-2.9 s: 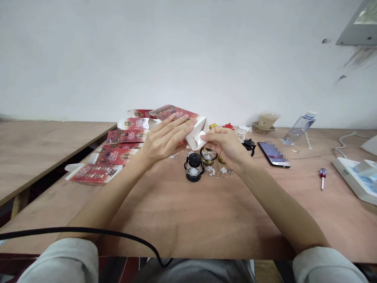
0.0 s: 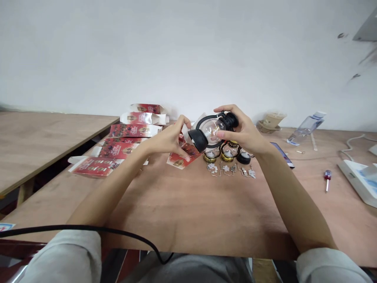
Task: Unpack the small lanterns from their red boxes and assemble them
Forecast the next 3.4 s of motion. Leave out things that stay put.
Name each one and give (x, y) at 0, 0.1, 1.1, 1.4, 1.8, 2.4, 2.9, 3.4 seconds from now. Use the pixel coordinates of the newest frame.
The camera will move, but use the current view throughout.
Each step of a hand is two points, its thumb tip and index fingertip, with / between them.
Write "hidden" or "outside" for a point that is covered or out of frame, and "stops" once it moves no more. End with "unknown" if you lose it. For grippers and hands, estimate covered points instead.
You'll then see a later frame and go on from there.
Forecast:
red cardboard lantern box: (184, 152) (186, 151) (191, 151) (193, 152) (197, 148) (197, 150) (200, 146) (198, 146)
small black lantern: (212, 130) (214, 129) (199, 135) (199, 139) hidden hidden hidden hidden
left hand: (190, 160)/(189, 131) (191, 160)/(188, 130) (200, 153)/(197, 128) (203, 155)/(207, 124) (202, 150)/(210, 125) (203, 152)/(205, 138) (205, 153)/(199, 127) (204, 148)/(198, 121)
right hand: (214, 135)/(215, 113) (215, 133)/(219, 113) (201, 138)/(199, 130) (201, 139)/(198, 141) (220, 123)/(219, 106) (210, 132)/(194, 122) (216, 126)/(198, 116) (205, 137)/(191, 123)

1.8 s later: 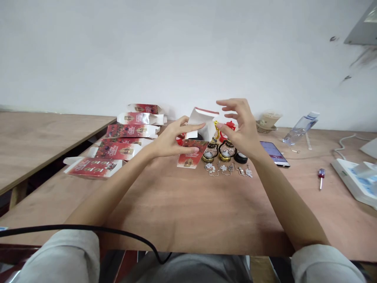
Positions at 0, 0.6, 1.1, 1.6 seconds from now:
left hand: (199, 151)/(206, 126) (200, 152)/(202, 138) (201, 153)/(196, 128) (200, 148)/(194, 121)
right hand: (215, 124)/(215, 107) (206, 132)/(191, 122) (211, 126)/(194, 117) (201, 138)/(187, 123)

